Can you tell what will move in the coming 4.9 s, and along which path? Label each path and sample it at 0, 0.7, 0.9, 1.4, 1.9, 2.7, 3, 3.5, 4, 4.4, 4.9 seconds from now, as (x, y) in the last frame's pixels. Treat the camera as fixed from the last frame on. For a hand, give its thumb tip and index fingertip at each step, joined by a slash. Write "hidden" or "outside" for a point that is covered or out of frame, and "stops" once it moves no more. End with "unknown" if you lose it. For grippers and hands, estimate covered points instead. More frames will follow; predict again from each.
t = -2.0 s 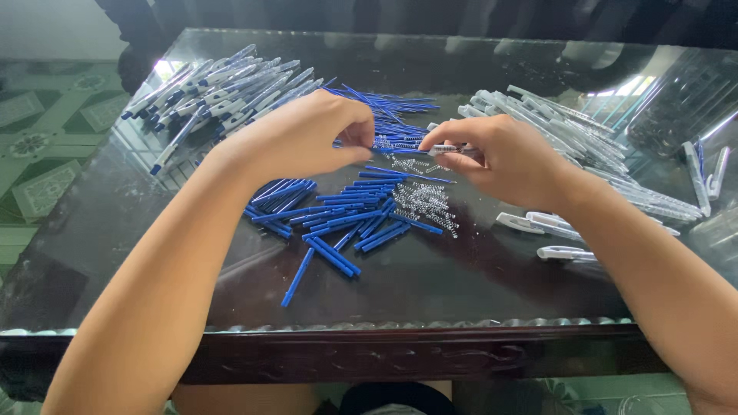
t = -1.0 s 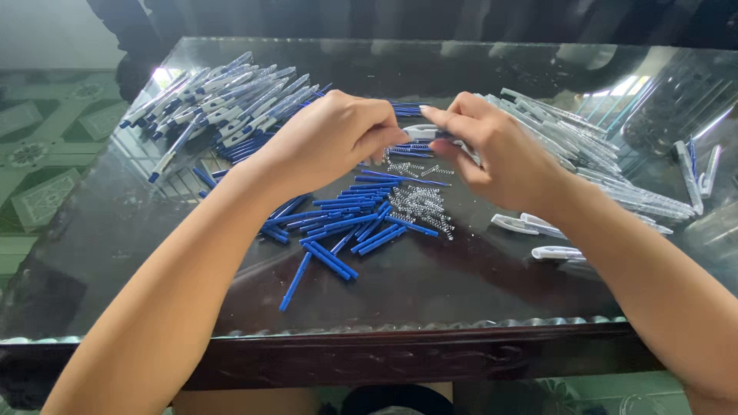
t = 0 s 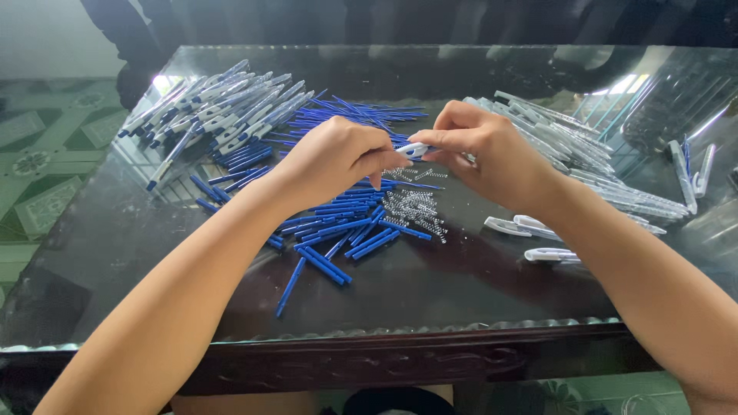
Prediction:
clear pen barrel with white clip: (424, 150) (425, 145) (423, 146) (228, 63) hidden hidden hidden hidden hidden hidden hidden
clear pen barrel with white clip: hidden hidden hidden (480, 169) (477, 164) (452, 151) (452, 152) (443, 165) (443, 178) (444, 176) (451, 169)
small metal spring: hidden hidden hidden hidden hidden hidden (393, 152) (405, 159) (406, 192) (406, 180) (402, 174)
left hand: (401, 157)/(386, 174) (405, 150)/(402, 165) (403, 153)/(408, 150) (192, 66)/(187, 75) (301, 118)/(295, 98) (384, 158)/(381, 156) (385, 144)/(393, 135) (398, 158)/(404, 149) (402, 199)/(398, 197) (397, 181)/(392, 176) (390, 180)/(395, 172)
right hand: (425, 153)/(414, 140) (426, 150)/(412, 136) (431, 156)/(421, 137) (456, 141)/(457, 114) (461, 173)/(460, 159) (428, 153)/(423, 143) (414, 172)/(415, 150) (402, 174)/(408, 172) (416, 189)/(419, 187) (421, 190)/(426, 186) (420, 184)/(418, 178)

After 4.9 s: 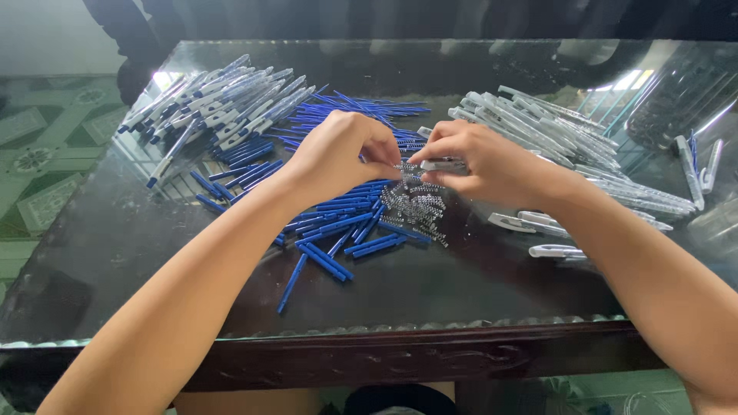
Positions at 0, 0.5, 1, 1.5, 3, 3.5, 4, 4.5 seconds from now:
clear pen barrel with white clip: (454, 166) (450, 167) (449, 160) (445, 165) (449, 149) (448, 155) (463, 146) (477, 131)
thin blue ink refill: hidden hidden hidden hidden (395, 140) (403, 146) (414, 150) (426, 137)
blue plastic pen tube: hidden hidden hidden hidden (373, 180) (374, 179) (374, 178) (334, 135)
left hand: (393, 177)/(397, 169) (399, 168)/(403, 163) (399, 161)/(406, 158) (402, 160)/(413, 159) (367, 130)/(366, 144) (408, 161)/(400, 134) (353, 180)/(352, 180) (335, 145)/(331, 144)
right hand: (423, 181)/(420, 175) (416, 183)/(415, 176) (417, 176)/(413, 161) (418, 180)/(420, 170) (425, 160)/(406, 141) (415, 169)/(397, 150) (438, 154)/(430, 150) (457, 142)/(449, 137)

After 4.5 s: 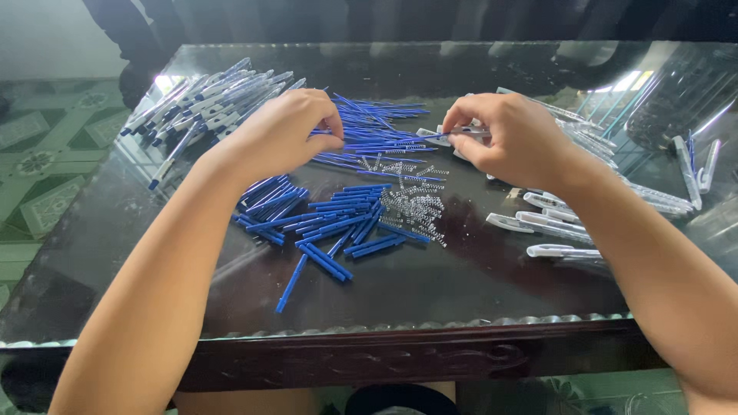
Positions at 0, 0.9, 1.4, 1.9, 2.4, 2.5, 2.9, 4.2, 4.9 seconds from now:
clear pen barrel with white clip: (475, 130) (478, 125) (453, 146) (443, 150) (443, 128) (444, 130) (438, 133) (327, 65) hidden
blue plastic pen tube: (334, 135) (351, 128) (396, 144) (401, 150) hidden hidden hidden hidden hidden
left hand: (335, 145)/(331, 144) (334, 132)/(334, 132) (382, 150)/(383, 145) (397, 151)/(382, 158) (384, 121)/(370, 148) (385, 119)/(371, 154) (387, 115)/(383, 154) (284, 72)/(292, 84) (307, 117)/(302, 99)
right hand: (455, 141)/(447, 136) (463, 135)/(453, 131) (426, 160)/(417, 136) (421, 164)/(404, 126) (433, 142)/(421, 122) (436, 140)/(427, 124) (432, 141)/(424, 130) (453, 142)/(454, 80) (488, 218)/(494, 217)

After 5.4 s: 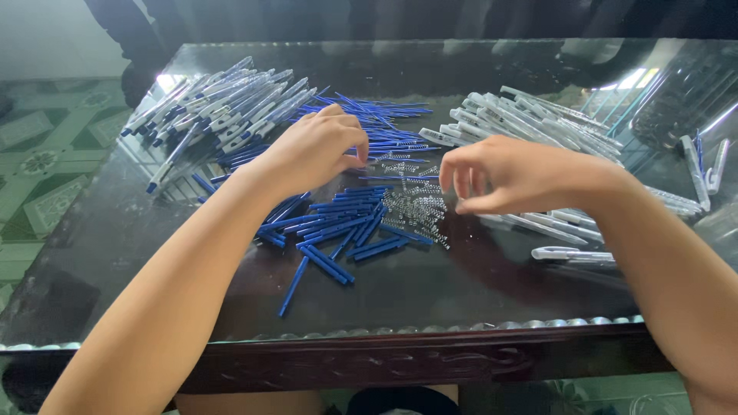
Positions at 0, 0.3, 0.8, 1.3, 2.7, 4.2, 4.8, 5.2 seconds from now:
clear pen barrel with white clip: (507, 214) (485, 190) (456, 160) (452, 158) (453, 155) (470, 153) (468, 150) (471, 146)
small metal spring: hidden (372, 154) (414, 162) (414, 159) hidden hidden hidden hidden
thin blue ink refill: hidden hidden hidden hidden (398, 140) (418, 160) (416, 157) (421, 150)
blue plastic pen tube: hidden hidden hidden hidden hidden (355, 187) (368, 159) (371, 156)
left hand: (360, 169)/(361, 162) (364, 166)/(361, 154) (402, 162)/(406, 162) (401, 157)/(408, 156) (340, 153)/(355, 143) (350, 182)/(345, 183) (353, 163)/(348, 163) (353, 162)/(346, 165)
right hand: (457, 209)/(452, 202) (442, 160)/(428, 152) (428, 177)/(422, 158) (426, 172)/(417, 158) (430, 164)/(420, 155) (450, 160)/(434, 163) (450, 158)/(434, 156) (451, 153)/(436, 149)

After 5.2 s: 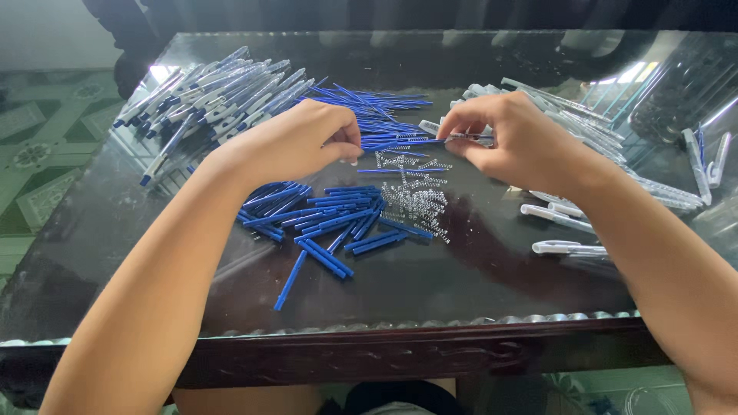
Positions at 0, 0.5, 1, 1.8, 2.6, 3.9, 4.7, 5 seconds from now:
clear pen barrel with white clip: (473, 137) (472, 137) (462, 142) (427, 148) (443, 136) (439, 142) (434, 148) (438, 152)
blue plastic pen tube: (371, 148) (370, 145) (399, 144) (402, 143) hidden hidden hidden hidden
left hand: (353, 154)/(345, 157) (351, 153)/(345, 159) (377, 150)/(375, 153) (403, 155)/(391, 168) (396, 134)/(393, 152) (403, 132)/(396, 172) (396, 136)/(394, 171) (429, 149)/(417, 172)
right hand: (453, 144)/(437, 140) (450, 141)/(437, 140) (435, 149)/(427, 150) (423, 154)/(408, 146) (435, 151)/(414, 104) (432, 151)/(411, 100) (431, 150)/(404, 110) (433, 165)/(414, 81)

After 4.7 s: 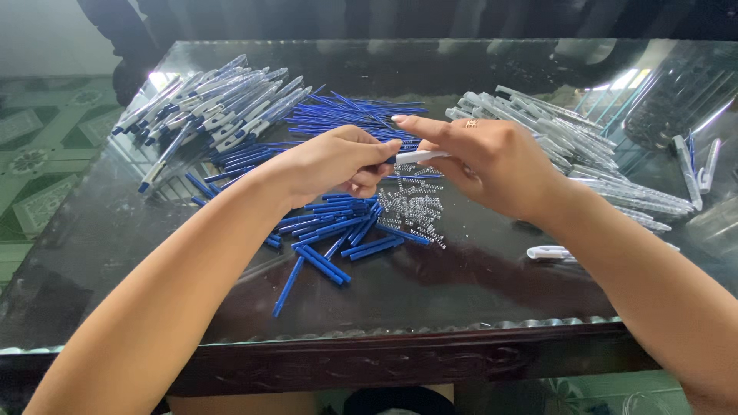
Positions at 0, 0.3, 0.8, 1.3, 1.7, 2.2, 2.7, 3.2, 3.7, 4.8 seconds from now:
clear pen barrel with white clip: (430, 156) (435, 159) (221, 72) hidden hidden hidden hidden hidden hidden hidden
clear pen barrel with white clip: (558, 252) (558, 252) (558, 252) (537, 232) (461, 162) (441, 171) (443, 161) (442, 161) (443, 150) (453, 166)
small metal spring: hidden hidden hidden hidden hidden (375, 162) (407, 167) (414, 148) hidden hidden
thin blue ink refill: (406, 176) (406, 176) (406, 176) (406, 176) (406, 176) (406, 176) (406, 176) (406, 176) (406, 176) (383, 142)
left hand: (393, 144)/(391, 179) (425, 158)/(414, 180) (211, 78)/(185, 94) (312, 128)/(329, 119) (371, 175)/(372, 160) (367, 164)/(365, 165) (397, 166)/(393, 167) (405, 148)/(402, 152) (375, 178)/(366, 167) (339, 137)/(342, 152)
right hand: (428, 158)/(400, 118) (429, 172)/(410, 90) (553, 255)/(528, 219) (516, 224)/(518, 228) (452, 159)/(452, 167) (431, 170)/(428, 158) (433, 164)/(429, 151) (437, 155)/(426, 148) (451, 138)/(421, 121) (450, 159)/(425, 158)

